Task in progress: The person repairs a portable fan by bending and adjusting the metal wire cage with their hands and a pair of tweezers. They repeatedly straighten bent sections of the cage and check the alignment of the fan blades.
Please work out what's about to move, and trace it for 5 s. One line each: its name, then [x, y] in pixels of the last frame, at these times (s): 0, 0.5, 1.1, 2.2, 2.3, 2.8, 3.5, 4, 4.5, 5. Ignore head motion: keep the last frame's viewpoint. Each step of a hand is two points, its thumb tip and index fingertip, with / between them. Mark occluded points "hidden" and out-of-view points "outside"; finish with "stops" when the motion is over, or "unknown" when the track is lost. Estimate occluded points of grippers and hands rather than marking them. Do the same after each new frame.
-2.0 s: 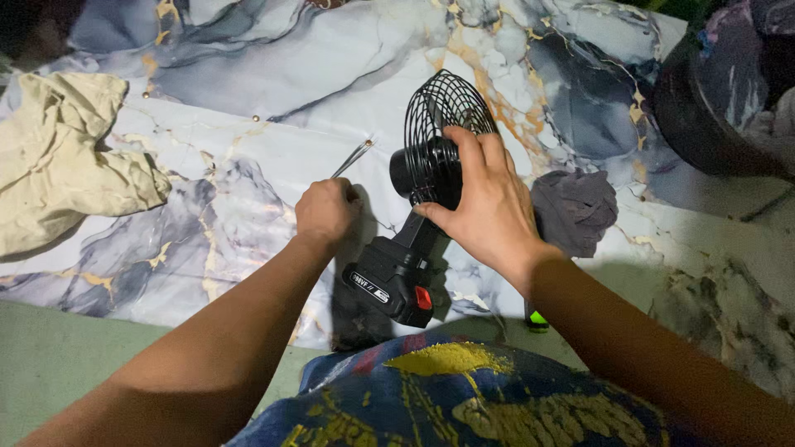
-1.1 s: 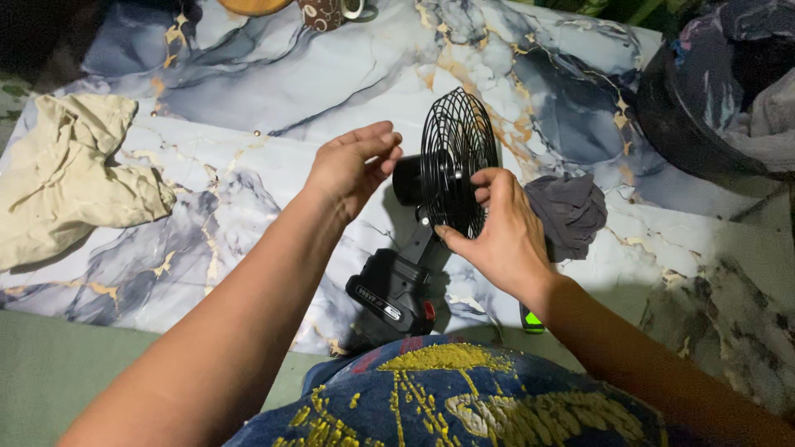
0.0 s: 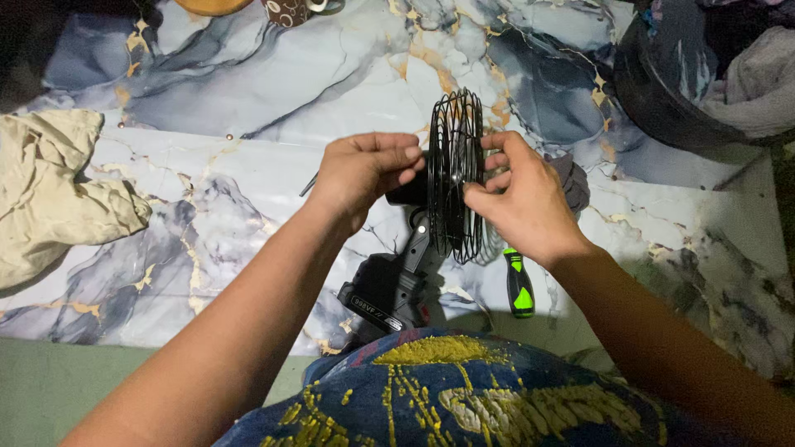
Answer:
small brass-colored clip: hidden hidden [446, 136] [484, 124] [485, 126] [470, 150] [470, 167] [472, 168] [460, 179] [468, 169]
left hand: [412, 150]/[414, 145] [430, 137]/[430, 132] [435, 137]/[434, 135] [439, 159]/[435, 142] [434, 156]/[434, 140] [418, 169]/[417, 151] [442, 180]/[414, 156] [436, 178]/[418, 147] stops
right hand: [470, 192]/[486, 144] [486, 137]/[474, 115] [454, 140]/[451, 130] [497, 117]/[487, 120] [496, 119]/[486, 125] [485, 144]/[479, 142] [483, 162]/[480, 159] [485, 164]/[482, 159] [470, 173]/[466, 168] [478, 167]/[478, 159]

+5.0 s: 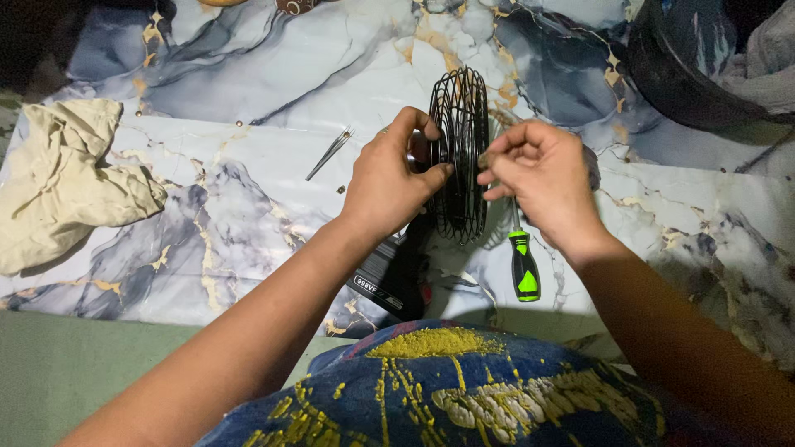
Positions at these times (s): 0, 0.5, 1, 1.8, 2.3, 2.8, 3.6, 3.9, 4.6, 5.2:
small brass-colored clip: [483, 160] [484, 123] [477, 122] [519, 109] [556, 121] [527, 125] [502, 101] [495, 105] hidden hidden
left hand: [447, 171]/[427, 138] [447, 173]/[428, 134] [453, 169]/[425, 138] [435, 150]/[419, 132] [486, 156]/[416, 135] [475, 157]/[419, 133] [465, 159]/[444, 131] [470, 160]/[447, 132] [482, 168]/[454, 139] [481, 171]/[452, 142]
right hand: [493, 158]/[493, 149] [494, 124]/[494, 116] [491, 118]/[486, 109] [533, 108]/[528, 99] [572, 115]/[570, 110] [539, 121]/[535, 114] [511, 91]/[508, 83] [503, 95]/[498, 90] [504, 99]/[502, 90] [509, 97]/[505, 97]

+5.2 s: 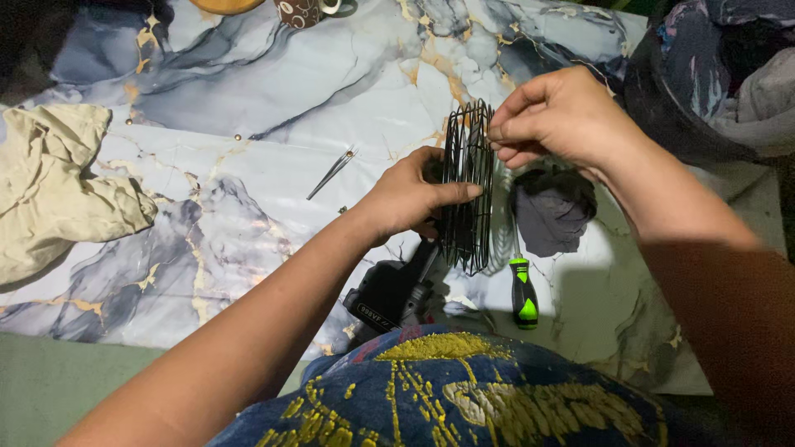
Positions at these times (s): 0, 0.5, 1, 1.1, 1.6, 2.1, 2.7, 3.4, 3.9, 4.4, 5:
black portable fan with wire cage: [451, 217] [449, 217] [450, 218] [450, 216] [450, 218] [447, 217] [429, 201] [429, 203] [443, 211] stops
small brass-colored clip: hidden hidden hidden hidden hidden hidden hidden [464, 164] [478, 152] [489, 152] [490, 153]
left hand: [475, 192]/[446, 164] [474, 189]/[444, 160] [475, 189]/[443, 162] [471, 190]/[439, 146] [463, 204]/[453, 130] [465, 198]/[453, 122] [412, 145]/[410, 98] [427, 167]/[423, 103] [461, 191]/[452, 123] [461, 190]/[446, 123] [462, 195]/[451, 140]
right hand: [501, 126]/[497, 125] [491, 129]/[488, 126] [490, 129]/[489, 126] [492, 130]/[486, 127] [495, 137]/[496, 123] [476, 134]/[481, 120] [514, 127]/[510, 122] [485, 156]/[476, 161] [493, 151]/[493, 141] [505, 150]/[492, 134] [506, 152]/[499, 138]

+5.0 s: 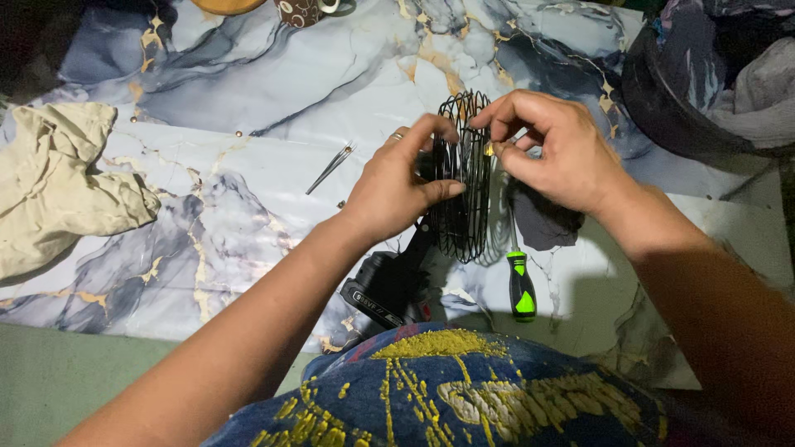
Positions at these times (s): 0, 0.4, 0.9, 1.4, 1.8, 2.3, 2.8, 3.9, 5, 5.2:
small brass-colored clip: [489, 149] [499, 117] [487, 123] [489, 162] [480, 172] [478, 168] [482, 162] [477, 142] hidden hidden
left hand: [462, 192]/[450, 136] [464, 181]/[458, 148] [465, 170]/[432, 133] [457, 160]/[428, 124] [449, 158]/[426, 119] [455, 171]/[424, 119] [446, 170]/[426, 120] [463, 176]/[429, 121] [473, 179]/[441, 117] [470, 174]/[453, 126]
right hand: [505, 148]/[499, 134] [508, 112]/[509, 107] [498, 116]/[495, 114] [500, 148]/[494, 150] [491, 165]/[487, 167] [493, 159]/[487, 163] [495, 154]/[492, 156] [494, 138]/[493, 130] [492, 144]/[491, 141] [491, 144]/[491, 140]

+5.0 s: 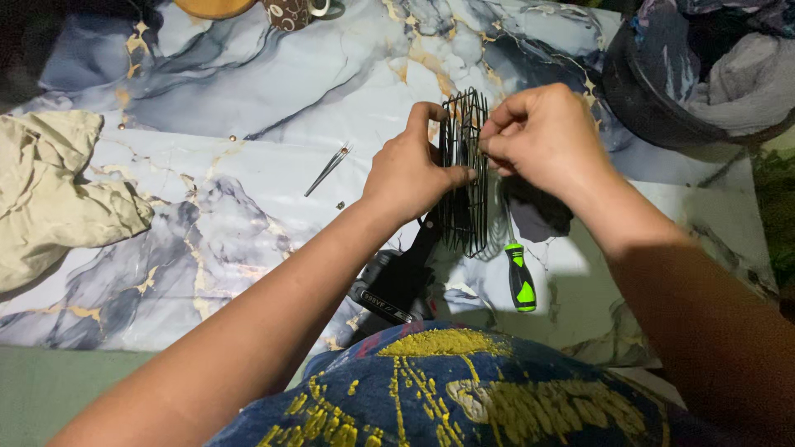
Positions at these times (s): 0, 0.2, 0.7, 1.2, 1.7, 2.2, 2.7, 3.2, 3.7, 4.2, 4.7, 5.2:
black portable fan with wire cage: [447, 206] [448, 206] [447, 205] [441, 204] [444, 206] [442, 205] [431, 204] [416, 197] [418, 203] [436, 208] [448, 204] [452, 204]
metal tweezers: [328, 171] [328, 171] [328, 171] [328, 171] [328, 171] [328, 171] [328, 171] [327, 167] [347, 162] [403, 101] [445, 118] [463, 125]
left hand: [470, 178]/[437, 117] [468, 172]/[450, 126] [447, 143]/[441, 124] [441, 147]/[434, 126] [447, 156]/[439, 133] [447, 153]/[440, 139] [418, 141]/[414, 137] [332, 186]/[319, 169] [347, 173]/[337, 170] [407, 127]/[398, 127] [439, 147]/[428, 144] [444, 155]/[436, 149]
right hand: [488, 143]/[487, 140] [487, 143]/[487, 139] [474, 135]/[475, 129] [470, 142]/[468, 135] [475, 140]/[480, 132] [472, 143]/[479, 144] [456, 136]/[463, 136] [434, 147]/[440, 142] [430, 148]/[439, 142] [466, 164]/[474, 156] [484, 156]/[493, 152] [486, 145]/[494, 146]

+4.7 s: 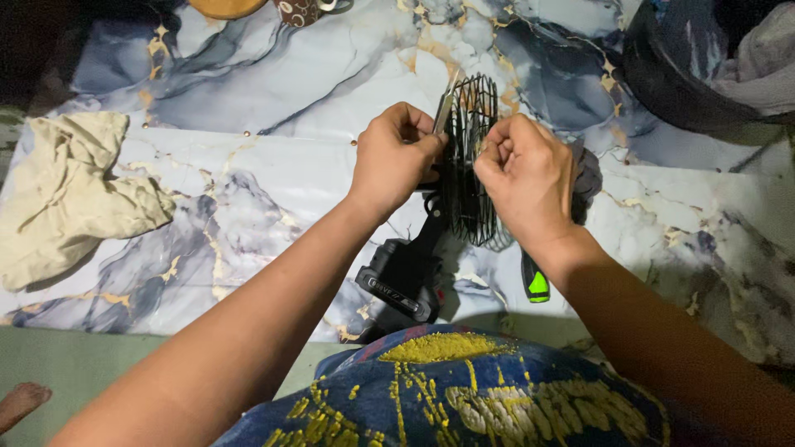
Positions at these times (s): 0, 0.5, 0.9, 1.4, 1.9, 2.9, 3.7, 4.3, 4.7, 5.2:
metal tweezers: [443, 108] [463, 115] [433, 126] [436, 118] [441, 111] hidden [405, 107] [438, 109] [445, 120] [403, 123]
left hand: [442, 138]/[430, 135] [446, 146]/[439, 141] [408, 135]/[425, 110] [422, 114]/[424, 107] [431, 103]/[431, 95] [436, 116]/[440, 110] [436, 121]/[424, 121] [448, 141]/[433, 150] [449, 140]/[428, 130] [395, 123]/[399, 114]
right hand: [488, 146]/[497, 142] [491, 135]/[499, 135] [495, 132]/[501, 134] [491, 134]/[499, 134] [490, 135]/[498, 132] [486, 138]/[494, 137] [482, 140]/[490, 138] [486, 139]/[494, 135] [488, 138]/[497, 134] [465, 128]/[473, 124]

